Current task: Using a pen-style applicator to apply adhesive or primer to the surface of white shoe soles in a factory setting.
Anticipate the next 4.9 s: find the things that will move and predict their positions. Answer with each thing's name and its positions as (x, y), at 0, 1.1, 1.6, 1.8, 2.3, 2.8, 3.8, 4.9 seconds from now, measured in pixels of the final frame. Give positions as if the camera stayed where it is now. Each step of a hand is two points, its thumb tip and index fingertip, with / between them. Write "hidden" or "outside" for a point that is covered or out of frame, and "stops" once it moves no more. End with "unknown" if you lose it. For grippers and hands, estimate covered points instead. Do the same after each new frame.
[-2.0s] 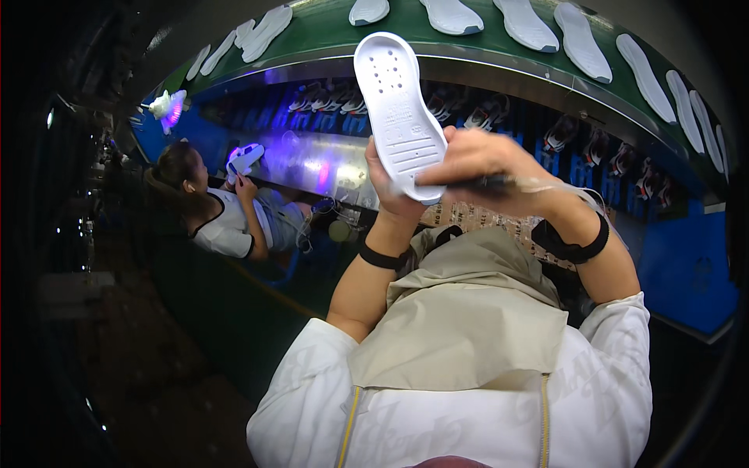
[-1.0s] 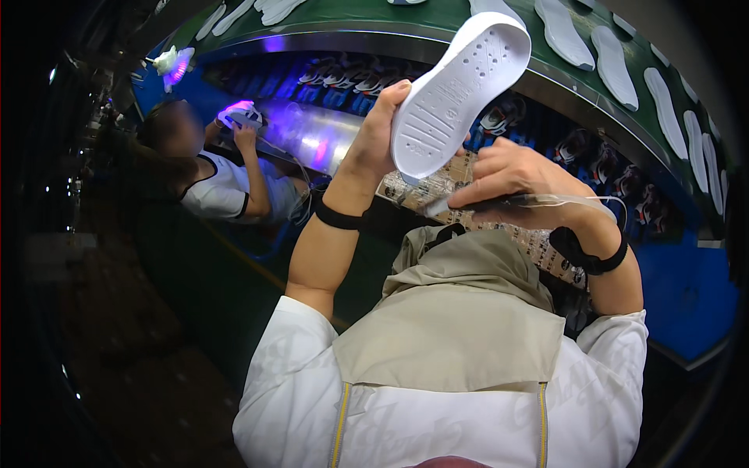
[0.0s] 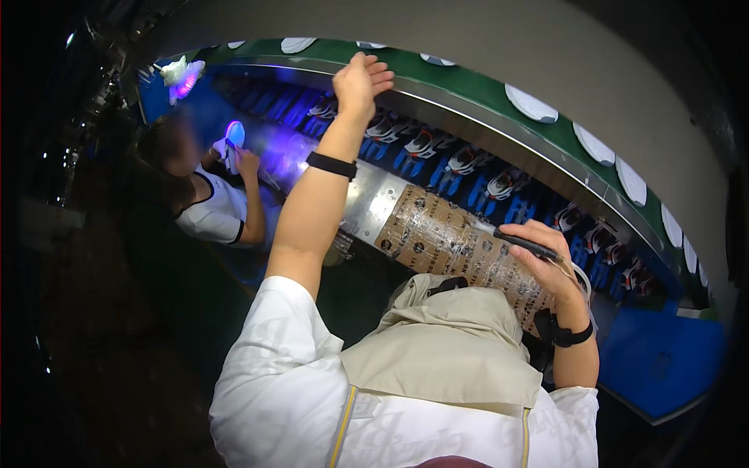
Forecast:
pen-style brush applicator with tube: (521, 242) (539, 223) (512, 218) (515, 197) (502, 243) (525, 260) (525, 306) (519, 259)
white shoe sole: hidden (334, 61) (434, 196) (457, 222) (452, 214) (480, 197) (516, 193) (472, 206)
left hand: (358, 49)/(375, 56) (322, 65)/(302, 58) (392, 170)/(443, 162) (414, 183)/(475, 185) (426, 181)/(460, 172) (441, 156)/(513, 166) (480, 120)/(548, 164) (487, 159)/(489, 185)
right hand: (509, 251)/(506, 230) (536, 225)/(531, 211) (508, 222)/(500, 208) (501, 201)/(492, 186) (486, 252)/(482, 229) (505, 273)/(508, 248) (504, 321)/(495, 301) (506, 281)/(494, 263)

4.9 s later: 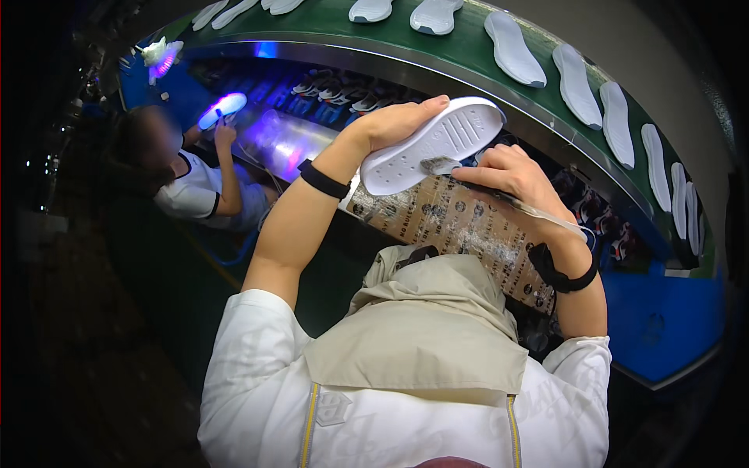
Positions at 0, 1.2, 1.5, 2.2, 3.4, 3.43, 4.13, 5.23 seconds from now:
pen-style brush applicator with tube: (482, 184) (447, 178) (467, 166) (463, 171) (450, 209) (452, 216) (469, 188) (483, 162)
white shoe sole: (433, 146) (428, 155) (422, 152) (418, 139) (431, 113) (433, 120) (381, 119) hidden
left hand: (443, 98)/(449, 129) (400, 164)/(432, 154) (393, 154)/(434, 144) (383, 143)/(426, 129) (385, 97)/(439, 113) (389, 99)/(440, 116) (341, 100)/(394, 103) (290, 23)/(280, 17)
right hand: (472, 209)/(456, 188) (436, 178)/(436, 167) (448, 177)/(443, 159) (438, 191)/(427, 168) (441, 221)/(420, 204) (442, 224)/(418, 207) (449, 209)/(437, 183) (470, 167)/(470, 156)

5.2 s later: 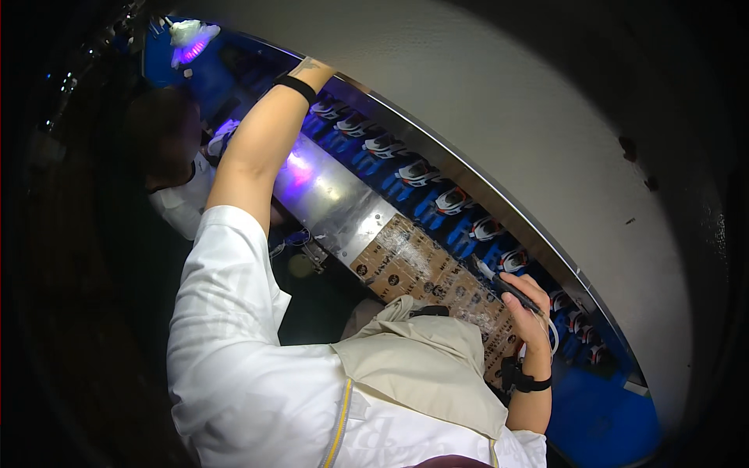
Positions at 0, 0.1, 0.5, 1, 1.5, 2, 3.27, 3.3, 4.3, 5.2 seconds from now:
pen-style brush applicator with tube: (513, 292) (513, 286) (524, 277) (512, 295) (492, 295) (498, 295) (497, 322) (502, 316) (470, 319) (484, 270)
white shoe sole: hidden (340, 73) (382, 91) (422, 223) (456, 280) (453, 260) (496, 242) (494, 239) (431, 231) (444, 258)
left hand: (348, 43)/(338, 31) (343, 45)/(334, 31) (373, 92)/(358, 76) (384, 202)/(439, 197) (426, 240)/(473, 242) (427, 223)/(472, 221) (516, 199)/(513, 223) (519, 204)/(509, 224) (436, 188)/(455, 211) (415, 263)/(445, 259)
right hand: (500, 296)/(502, 280) (504, 291)/(506, 274) (521, 278)/(517, 267) (505, 297)/(500, 280) (476, 295)/(475, 275) (472, 307)/(472, 288) (477, 333)/(466, 321) (480, 326)/(471, 313) (460, 325)/(453, 307) (468, 268)/(470, 258)

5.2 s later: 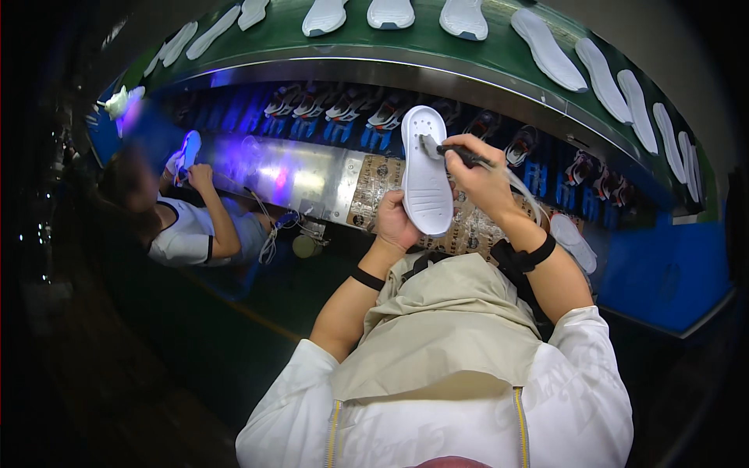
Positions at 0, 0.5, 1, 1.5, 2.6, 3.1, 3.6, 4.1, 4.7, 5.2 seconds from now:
pen-style brush applicator with tube: (465, 154) (476, 149) (454, 212) (473, 222) (477, 212) (492, 181) (494, 171) (494, 161) (499, 151) (463, 147)
white shoe sole: (426, 170) (429, 162) (414, 137) (403, 117) (438, 122) (367, 115) (296, 20) stops
white shoe sole: hidden hidden hidden hidden hidden hidden hidden hidden (273, 42) (385, 150)
left hand: (400, 187)/(429, 171) (397, 168)/(440, 156) (388, 154)/(428, 137) (369, 124)/(427, 109) (392, 99)/(437, 116) (323, 103)/(379, 93) (269, 35)/(282, 37) (239, 32)/(225, 30) (262, 44)/(252, 42) (332, 133)/(383, 115)
right hand: (447, 160)/(444, 150) (457, 162)/(453, 142) (444, 216)/(427, 198) (460, 230)/(435, 215) (466, 225)/(437, 212) (475, 206)/(459, 178) (481, 184)/(472, 164) (483, 169)/(478, 154) (491, 157)/(487, 146) (458, 151)/(449, 139)

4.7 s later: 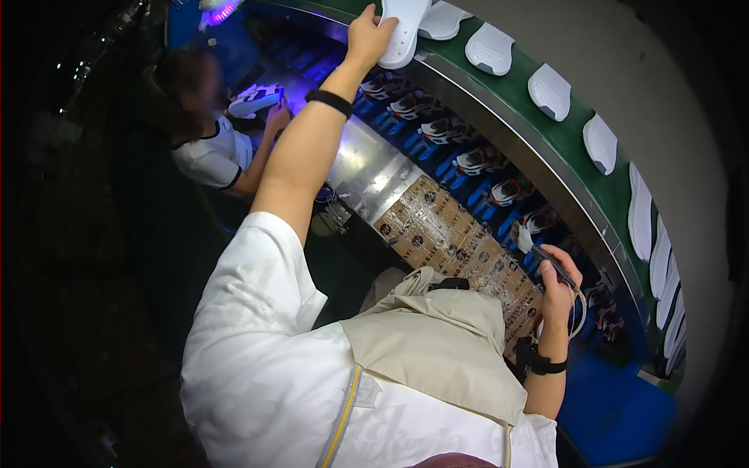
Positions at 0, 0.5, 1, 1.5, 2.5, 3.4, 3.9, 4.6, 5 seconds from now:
pen-style brush applicator with tube: (550, 260) (530, 250) (520, 250) (500, 278) (519, 282) (523, 282) (530, 255) (494, 248) (522, 244)
white shoe sole: (401, 26) (457, 200) (480, 242) (470, 218) (520, 179) (499, 210) (416, 192) (477, 216) (487, 222)
left hand: (390, 22)/(380, 13) (419, 158)/(473, 166) (456, 191)/(504, 202) (440, 165)/(494, 172) (508, 96)/(560, 155) (552, 182)/(523, 198) (384, 153)/(426, 168) (448, 216)/(481, 217) (459, 209)/(502, 215)
right hand: (541, 261)/(542, 248) (525, 253)/(523, 236) (511, 251)/(510, 230) (488, 280)/(488, 261) (499, 285)/(495, 265) (505, 289)/(499, 269) (513, 257)/(510, 244) (488, 244)/(493, 237) (504, 246)/(510, 229)

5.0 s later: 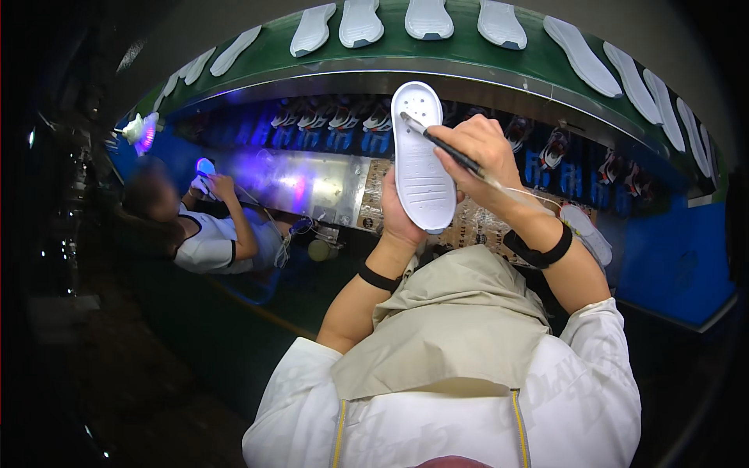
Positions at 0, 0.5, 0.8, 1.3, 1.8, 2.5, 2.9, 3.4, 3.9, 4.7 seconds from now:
pen-style brush applicator with tube: (452, 152) (438, 215) (460, 201) (465, 221) (472, 212) (481, 172) (484, 158) (499, 152) (518, 162) (537, 164)
white shoe sole: (423, 157) (388, 140) (373, 128) (400, 112) (422, 130) (322, 83) hidden hidden hidden (278, 33)
left hand: (392, 163)/(430, 143) (368, 151)/(407, 128) (342, 139)/(396, 109) (344, 112)/(412, 99) (387, 103)/(426, 116) (292, 75)/(342, 59) (262, 60)/(278, 63) (231, 85)/(223, 89) (244, 68)/(229, 66) (318, 102)/(308, 91)
right hand: (437, 164)/(429, 146) (426, 219)/(406, 203) (437, 222)/(417, 197) (454, 242)/(432, 233) (459, 224)/(433, 217) (460, 187)/(445, 164) (478, 168)/(469, 150) (491, 160)/(485, 144) (504, 168)/(498, 150) (530, 164)/(520, 150)

